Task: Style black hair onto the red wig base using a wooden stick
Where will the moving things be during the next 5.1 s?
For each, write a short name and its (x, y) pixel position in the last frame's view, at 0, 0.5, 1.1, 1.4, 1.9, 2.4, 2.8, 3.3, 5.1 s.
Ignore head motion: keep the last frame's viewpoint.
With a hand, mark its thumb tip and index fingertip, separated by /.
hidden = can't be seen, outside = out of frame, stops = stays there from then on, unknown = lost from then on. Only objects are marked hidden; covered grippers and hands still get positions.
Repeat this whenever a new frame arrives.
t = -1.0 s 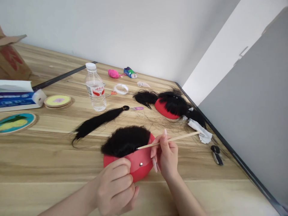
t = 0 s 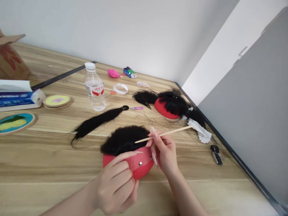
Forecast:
wooden stick: (163, 134) (164, 133) (164, 132) (165, 132) (154, 127) (173, 170) (150, 154) (137, 134) (130, 133)
red wig base with pinned net and short black hair: (128, 154) (128, 153) (129, 153) (129, 153) (130, 154) (129, 158) (125, 158) (123, 158) (126, 155)
left hand: (133, 178)/(131, 194) (134, 178)/(132, 194) (134, 179)/(133, 193) (133, 179)/(132, 193) (131, 173)/(130, 183) (110, 133)/(112, 140) (109, 127)/(112, 126) (109, 128)/(113, 127) (103, 125)/(106, 117)
right hand: (155, 133)/(149, 137) (152, 131)/(147, 138) (153, 130)/(148, 138) (154, 128)/(149, 134) (155, 126)/(153, 131) (171, 147)/(159, 144) (139, 144)/(136, 136) (120, 124)/(121, 119) (116, 134)/(118, 130)

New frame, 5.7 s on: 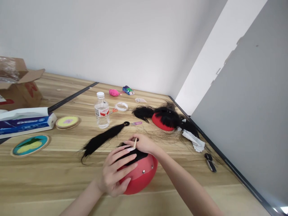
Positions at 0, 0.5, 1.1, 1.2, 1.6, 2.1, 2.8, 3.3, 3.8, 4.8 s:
wooden stick: (135, 143) (137, 147) (138, 152) (138, 148) (137, 141) (141, 137) (134, 176) (131, 162) (130, 151) (131, 145)
red wig base with pinned net and short black hair: (135, 166) (135, 166) (133, 166) (133, 166) (134, 166) (135, 167) (138, 172) (137, 171) (139, 171) (141, 172)
left hand: (126, 175)/(138, 166) (130, 162)/(138, 150) (125, 146)/(130, 142) (122, 143)/(126, 139) (123, 163)/(126, 150) (134, 166)/(145, 157) (127, 146)/(134, 146) (116, 145)/(121, 137) (131, 191)/(137, 186) (143, 179)/(152, 162)
right hand: (125, 142)/(127, 145) (143, 129)/(138, 134) (126, 167)/(127, 142) unknown

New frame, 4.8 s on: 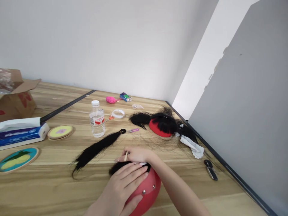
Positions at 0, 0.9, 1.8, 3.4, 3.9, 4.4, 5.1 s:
wooden stick: (126, 155) (130, 152) (164, 155) (132, 173) (132, 168) (131, 164) (131, 157)
red wig base with pinned net and short black hair: (136, 186) (137, 181) (139, 179) (137, 178) (138, 176) stops
left hand: (138, 194)/(148, 173) (140, 189)/(149, 174) (137, 188)/(147, 171) (123, 174)/(114, 152) (120, 192)/(129, 195) unknown
right hand: (122, 161)/(121, 161) (127, 151)/(127, 155) (151, 142)/(151, 151) (134, 196)/(116, 180) (131, 192)/(120, 165) (129, 182)/(122, 160) (125, 158)/(123, 157)

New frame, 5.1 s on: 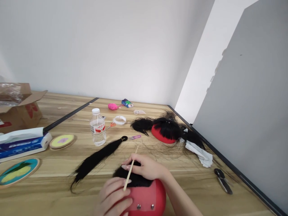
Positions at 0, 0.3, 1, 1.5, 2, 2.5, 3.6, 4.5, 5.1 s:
wooden stick: (131, 167) (134, 164) (165, 146) (158, 180) (140, 185) (139, 180) (148, 160) (136, 182) (144, 162)
left hand: (123, 207)/(132, 202) (130, 212)/(142, 192) (129, 200)/(141, 183) (128, 194)/(138, 176) (121, 168)/(126, 163) (112, 170)/(117, 168) (123, 196)/(130, 181) (115, 163)/(118, 160) (128, 202)/(137, 189)
right hand: (125, 169)/(124, 167) (129, 161)/(124, 166) (153, 138)/(150, 148) (145, 200)/(138, 203) (132, 209)/(122, 190) (130, 199)/(123, 178) (141, 173)/(135, 160) (122, 198)/(116, 181) (133, 160)/(131, 162)

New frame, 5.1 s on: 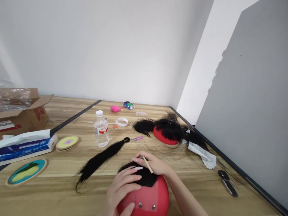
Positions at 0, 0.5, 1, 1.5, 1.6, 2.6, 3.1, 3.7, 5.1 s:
wooden stick: (146, 163) (150, 170) (149, 173) (154, 168) (161, 168) (150, 175) (170, 163) (142, 185) (141, 176)
red wig base with pinned net and short black hair: (142, 191) (142, 191) (142, 191) (142, 190) (142, 190) (143, 187) (142, 183) (141, 184) (141, 188)
left hand: (131, 201)/(140, 188) (132, 184)/(137, 168) (125, 172)/(129, 165) (117, 183)/(126, 181) (116, 182)/(126, 178) (138, 179)/(140, 165) (145, 169)/(147, 163) (142, 154)/(140, 152) (123, 137)/(121, 139)
right hand: (136, 160)/(133, 162) (138, 185)/(134, 161) (141, 195)/(130, 163) (145, 187)/(140, 154) (147, 178)/(142, 155) (138, 167)/(133, 172) (156, 150)/(152, 151) (130, 175)/(131, 175) (127, 181)/(126, 169)

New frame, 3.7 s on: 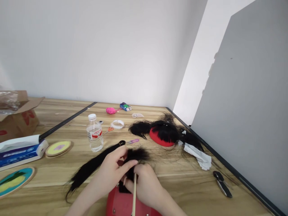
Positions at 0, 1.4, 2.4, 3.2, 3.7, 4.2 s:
wooden stick: (135, 193) (133, 184) (119, 177) (129, 176) (128, 174) (128, 172)
red wig base with pinned net and short black hair: (133, 192) (133, 196) (135, 190) (133, 185) (133, 183) (134, 181)
left hand: (134, 160)/(133, 158) (115, 143)/(114, 144) unknown
right hand: (122, 183)/(123, 183) (119, 190)/(118, 176) (106, 214)/(106, 206) (113, 202)/(117, 180) (112, 209)/(118, 180) (112, 199)/(117, 179)

